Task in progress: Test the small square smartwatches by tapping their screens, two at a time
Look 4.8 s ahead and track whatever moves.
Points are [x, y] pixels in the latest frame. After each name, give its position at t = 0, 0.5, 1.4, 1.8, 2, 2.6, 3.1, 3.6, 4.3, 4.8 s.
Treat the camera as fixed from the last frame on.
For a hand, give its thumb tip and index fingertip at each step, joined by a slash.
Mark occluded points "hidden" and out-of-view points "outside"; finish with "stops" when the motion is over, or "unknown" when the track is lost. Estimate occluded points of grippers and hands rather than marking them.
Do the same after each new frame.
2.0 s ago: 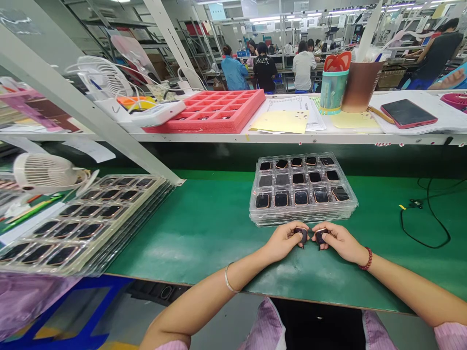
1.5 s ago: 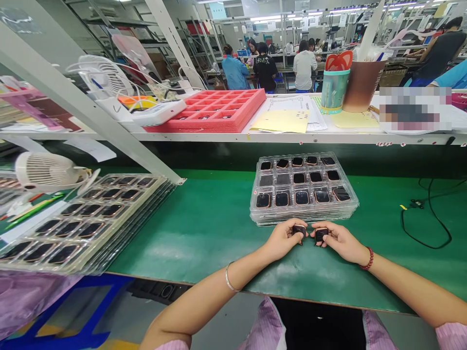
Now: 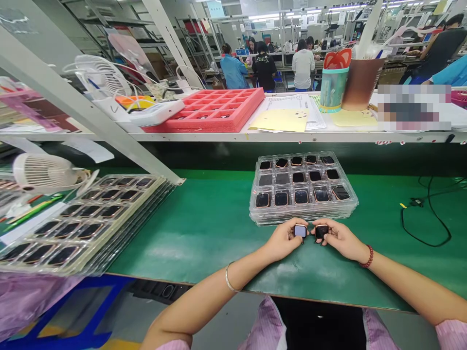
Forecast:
left hand: [303, 241]/[308, 226] [305, 240]/[309, 226] [305, 238]/[308, 227] [307, 235]/[308, 232] [305, 229]/[309, 232] [306, 235]/[309, 227] [303, 239]/[309, 227] [306, 235]/[310, 224] [306, 238]/[312, 224] [304, 240]/[311, 224]
right hand: [322, 237]/[313, 225] [323, 239]/[313, 226] [321, 238]/[313, 228] [322, 232]/[313, 231] [321, 233]/[316, 235] [320, 239]/[315, 234] [321, 243]/[314, 232] stops

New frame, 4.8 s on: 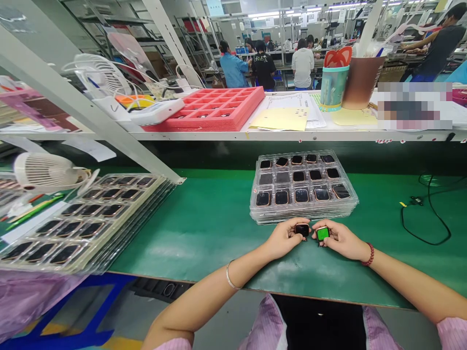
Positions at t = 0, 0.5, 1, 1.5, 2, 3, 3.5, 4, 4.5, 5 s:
small square smartwatch: [302, 230] [300, 229] [300, 230] [302, 228] [297, 220] [303, 231] stops
small square smartwatch: [323, 233] [322, 232] [321, 232] [322, 230] [330, 218] [326, 232] stops
left hand: [305, 238]/[311, 223] [305, 236]/[309, 225] [304, 238]/[308, 222] [306, 242]/[308, 219] [292, 213]/[308, 225] [307, 237]/[311, 223] [308, 238]/[312, 225] [309, 242]/[313, 226] [310, 241]/[313, 227] [309, 237]/[312, 230]
right hand: [324, 242]/[312, 230] [323, 240]/[313, 228] [324, 241]/[313, 227] [323, 243]/[314, 222] [333, 213]/[317, 222] [322, 241]/[316, 229] stops

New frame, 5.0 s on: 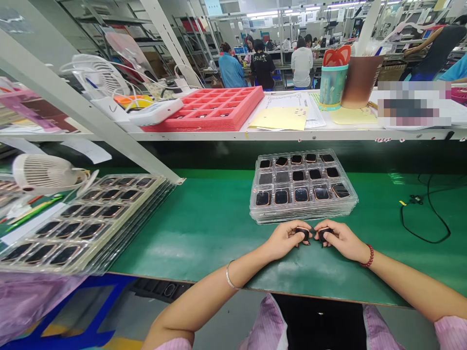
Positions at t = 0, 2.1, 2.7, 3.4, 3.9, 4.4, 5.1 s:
small square smartwatch: [303, 233] [297, 229] [304, 236] [301, 229] [299, 225] [303, 227] [305, 225]
small square smartwatch: [325, 234] hidden [329, 230] [329, 225] [329, 221] [322, 227] [323, 224]
left hand: [309, 236]/[312, 229] [305, 237]/[300, 217] [309, 239]/[310, 223] unknown
right hand: [323, 237]/[315, 231] [379, 349]/[338, 321] [328, 233]/[318, 221] unknown

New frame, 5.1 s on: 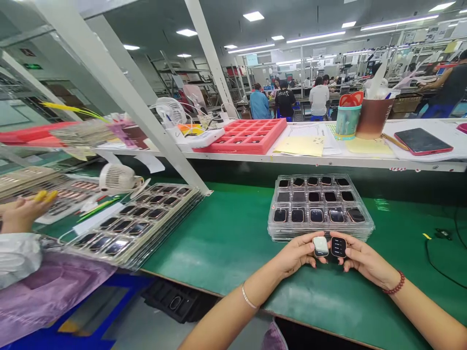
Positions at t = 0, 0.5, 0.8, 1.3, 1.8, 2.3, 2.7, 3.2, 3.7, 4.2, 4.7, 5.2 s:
small square smartwatch: [320, 246] [318, 248] [319, 248] [320, 252] [321, 252] [322, 253] [316, 255] [285, 207] [284, 201] [283, 196] stops
small square smartwatch: [338, 247] [346, 248] [340, 250] [339, 252] [339, 252] [338, 253] [337, 256] [318, 218] [307, 205] [298, 195] stops
small square smartwatch: [314, 196] [314, 196] [314, 196] [314, 196] [314, 196] [314, 196] [314, 196] [314, 196] [314, 196] [313, 211] [314, 253] [314, 248]
small square smartwatch: [331, 196] [331, 196] [331, 196] [331, 196] [331, 196] [331, 196] [331, 196] [331, 196] [335, 205] [339, 214] [335, 255] [332, 249]
left hand: [317, 246]/[324, 234] [317, 248]/[323, 236] [317, 247]/[323, 237] [319, 252]/[326, 241] [320, 253]/[326, 243] [322, 252]/[327, 245] [320, 261]/[323, 249] [287, 207]/[291, 203] [300, 193]/[302, 189] [313, 212]/[317, 209] [315, 254]/[321, 242] [316, 254]/[321, 240]
right hand: [343, 250]/[332, 234] [347, 250]/[334, 237] [345, 250]/[330, 239] [345, 253]/[330, 244] [344, 254]/[328, 243] [341, 253]/[328, 244] [337, 261]/[326, 248] [318, 218]/[313, 218] [318, 189]/[318, 193] [337, 211]/[334, 207] [340, 255]/[329, 243] [336, 252]/[326, 239]

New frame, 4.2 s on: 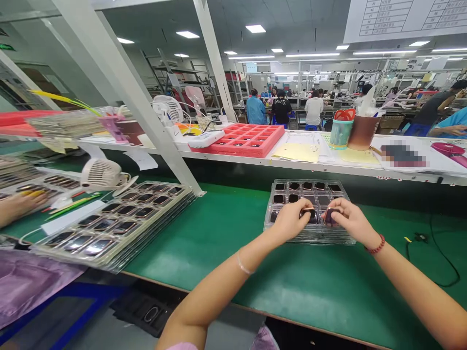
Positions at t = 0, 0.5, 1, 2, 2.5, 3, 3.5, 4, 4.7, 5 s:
small square smartwatch: [308, 213] [308, 253] [308, 249] [305, 253] [305, 251] [311, 247] stops
small square smartwatch: [332, 216] [327, 254] [324, 249] [328, 256] [329, 255] [331, 251] stops
left hand: [308, 213]/[312, 211] [308, 254]/[314, 243] [309, 254]/[314, 241] [313, 255]/[313, 249] [312, 252]/[313, 247] [319, 248]/[319, 243] [315, 250]/[316, 244] [316, 254]/[315, 244] [314, 247]/[317, 242] [316, 254]/[318, 243]
right hand: [330, 212]/[327, 209] [332, 254]/[321, 244] [328, 252]/[319, 241] [325, 253]/[320, 252] [326, 253]/[322, 250] [329, 247]/[324, 246] [330, 250]/[323, 244] [328, 258]/[321, 244] [330, 250]/[323, 244] [329, 256]/[323, 243]

